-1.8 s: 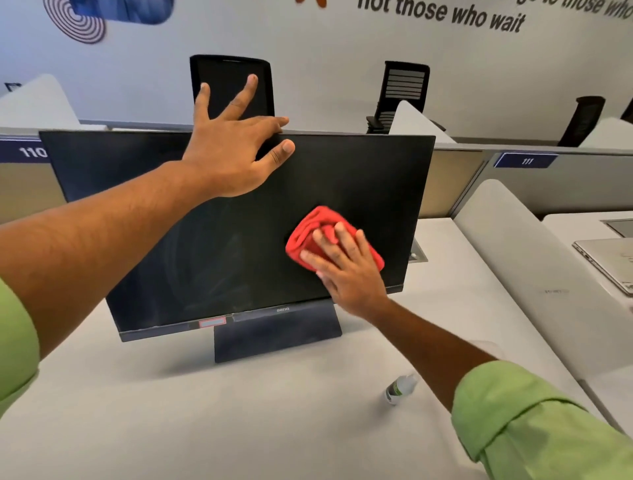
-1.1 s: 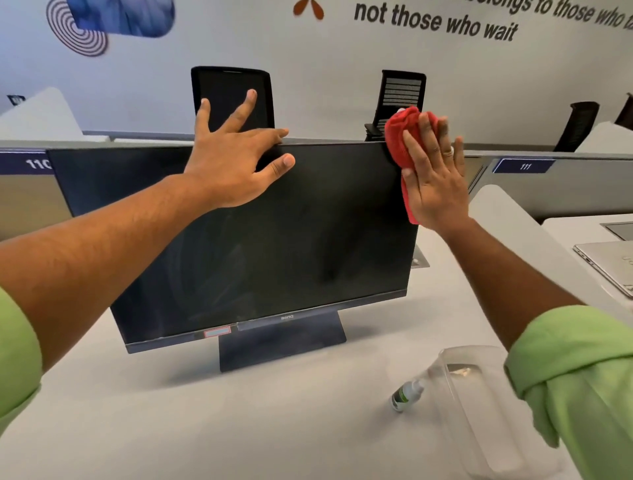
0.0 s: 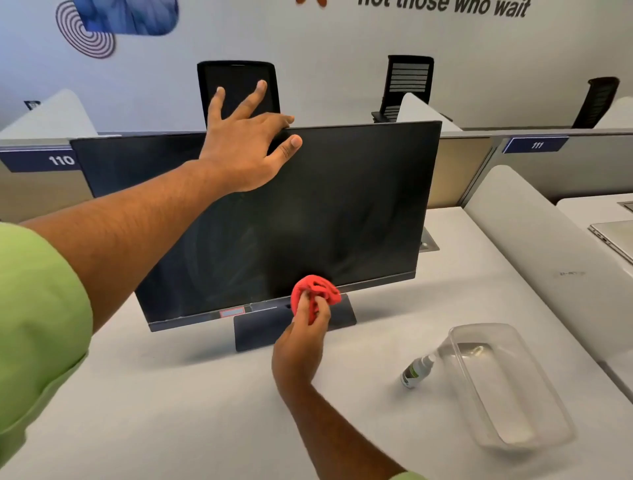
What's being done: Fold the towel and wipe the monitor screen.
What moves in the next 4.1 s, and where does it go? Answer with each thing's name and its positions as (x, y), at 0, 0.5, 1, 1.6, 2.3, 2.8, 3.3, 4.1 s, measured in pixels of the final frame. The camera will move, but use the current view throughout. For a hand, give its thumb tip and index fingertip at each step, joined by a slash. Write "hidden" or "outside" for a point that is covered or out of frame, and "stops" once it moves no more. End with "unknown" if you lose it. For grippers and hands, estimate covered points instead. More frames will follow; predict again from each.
red towel: (315, 296) (329, 327) (319, 333) (211, 352) (203, 201) (232, 213) (277, 187) (205, 202)
left hand: (296, 135)/(286, 122) (295, 150)/(288, 109) (332, 345)/(288, 308) (185, 338)/(180, 318) (234, 198)/(201, 159) (257, 221)/(249, 178) (306, 184)/(299, 140) (230, 189)/(196, 148)
right hand: (296, 306)/(307, 292) (341, 310)/(324, 297) (335, 318)/(321, 307) (248, 301)/(214, 314) (320, 168)/(329, 117) (315, 171)/(327, 120) (321, 162)/(328, 121) (318, 170)/(328, 121)

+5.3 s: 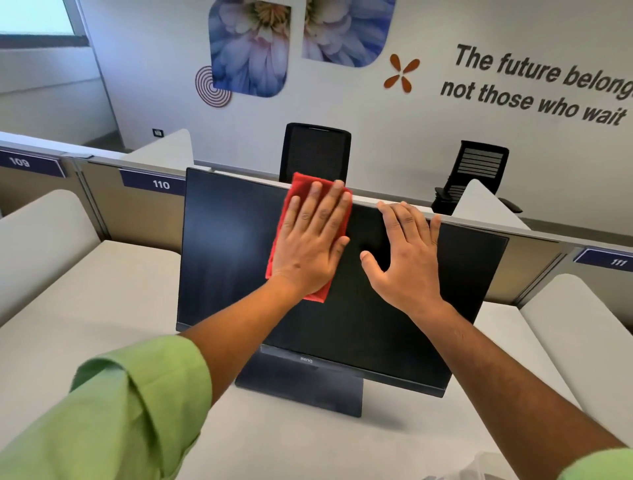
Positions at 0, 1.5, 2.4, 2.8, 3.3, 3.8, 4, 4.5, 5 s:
red towel: (309, 236) (267, 227) (278, 242) (325, 244) (195, 248) (329, 236) (304, 243) (210, 279) (209, 323)
left hand: (345, 234)/(341, 192) (304, 226)/(289, 182) (318, 243)/(303, 199) (356, 249)/(355, 205) (224, 235)/(198, 201) (366, 250)/(375, 212) (334, 248)/(334, 208) (228, 262)/(198, 239) (213, 306)/(180, 302)

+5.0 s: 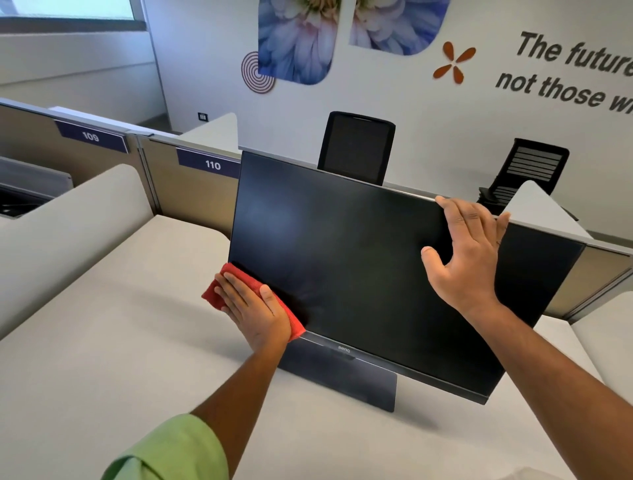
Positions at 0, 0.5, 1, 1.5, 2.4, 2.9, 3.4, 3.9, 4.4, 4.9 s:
red towel: (253, 301) (254, 276) (267, 216) (262, 309) (356, 363) (351, 339) (344, 346) (411, 279) (358, 252) (306, 249)
left hand: (258, 285)/(228, 278) (276, 256)/(240, 237) (299, 205)/(272, 173) (280, 298)/(251, 278) (367, 366)/(350, 325) (357, 328)/(328, 304) (320, 412)/(309, 356) (247, 171)/(250, 146) (241, 170)/(263, 152) (267, 237)/(257, 151)
right hand: (427, 242)/(440, 202) (428, 244)/(442, 203) (425, 243)/(439, 203) (425, 244)/(439, 204) (430, 247)/(441, 202) (409, 302)/(415, 276) (363, 346)/(350, 336) (429, 273)/(429, 271) (325, 251)/(346, 226) (292, 252)/(299, 226)

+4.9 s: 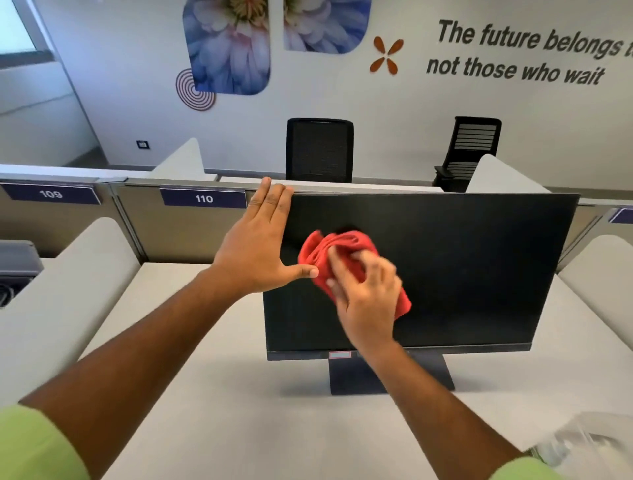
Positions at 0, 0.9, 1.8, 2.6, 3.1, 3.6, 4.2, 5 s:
red towel: (350, 267) (364, 302) (379, 218) (433, 244) (429, 320) (325, 374) (319, 361) (464, 256)
left hand: (321, 266)/(287, 182) (270, 270)/(294, 188) (262, 273)/(287, 192) (263, 275)/(287, 193) (264, 276)/(293, 192) (260, 277)/(287, 195) (258, 271)/(286, 191) (262, 275)/(288, 191)
right hand: (335, 273)/(338, 247) (364, 312)/(372, 284) (377, 228)/(385, 195) (432, 246)/(445, 219) (421, 328)/(427, 308) (314, 396)/(321, 357) (318, 376)/(298, 343) (464, 246)/(499, 234)

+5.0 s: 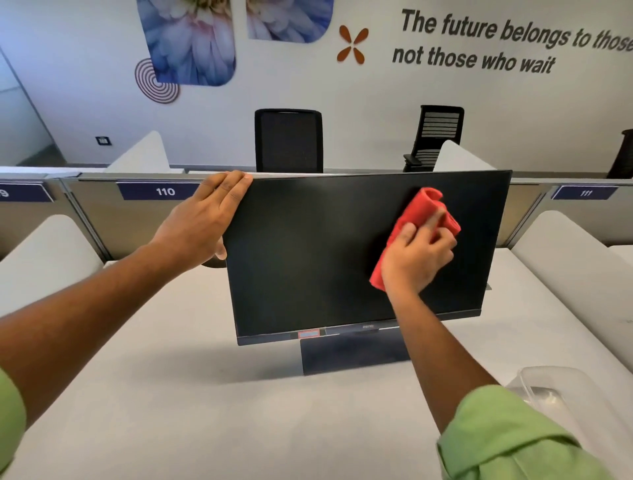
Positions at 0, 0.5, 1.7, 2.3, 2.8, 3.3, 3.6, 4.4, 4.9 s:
red towel: (415, 234) (327, 233) (290, 205) (254, 227) (289, 308) (272, 195) (254, 235) (276, 200) (262, 309)
left hand: (223, 262)/(243, 178) (222, 256)/(244, 173) (217, 194)/(226, 177) (188, 156)/(224, 175) (195, 169)/(220, 166) (174, 150)/(222, 171) (162, 148)/(220, 179) (179, 142)/(229, 171) (191, 157)/(221, 174)
right hand: (414, 224)/(445, 212) (321, 242)/(321, 213) (270, 210)/(288, 173) (227, 246)/(221, 207) (271, 333)/(254, 303) (259, 187)/(258, 146) (235, 257)/(216, 225) (262, 198)/(252, 158) (249, 329)/(226, 307)

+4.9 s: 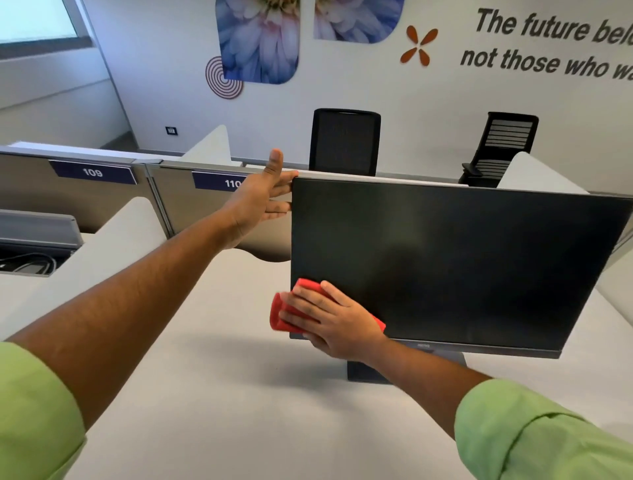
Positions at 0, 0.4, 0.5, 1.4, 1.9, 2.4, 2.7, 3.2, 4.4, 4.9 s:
red towel: (318, 311) (335, 331) (346, 334) (420, 336) (464, 337) (555, 285) (435, 243) (608, 214) (498, 323) (553, 298)
left hand: (278, 153)/(299, 172) (346, 189)/(334, 159) (381, 197)/(371, 163) (443, 206)/(401, 180) (436, 207)/(404, 179) (433, 206)/(404, 178) (425, 203)/(399, 179) (430, 203)/(403, 178) (498, 297)/(488, 286) (577, 285)/(579, 289)
right hand: (304, 329)/(285, 304) (334, 351)/(300, 322) (341, 355)/(313, 322) unknown

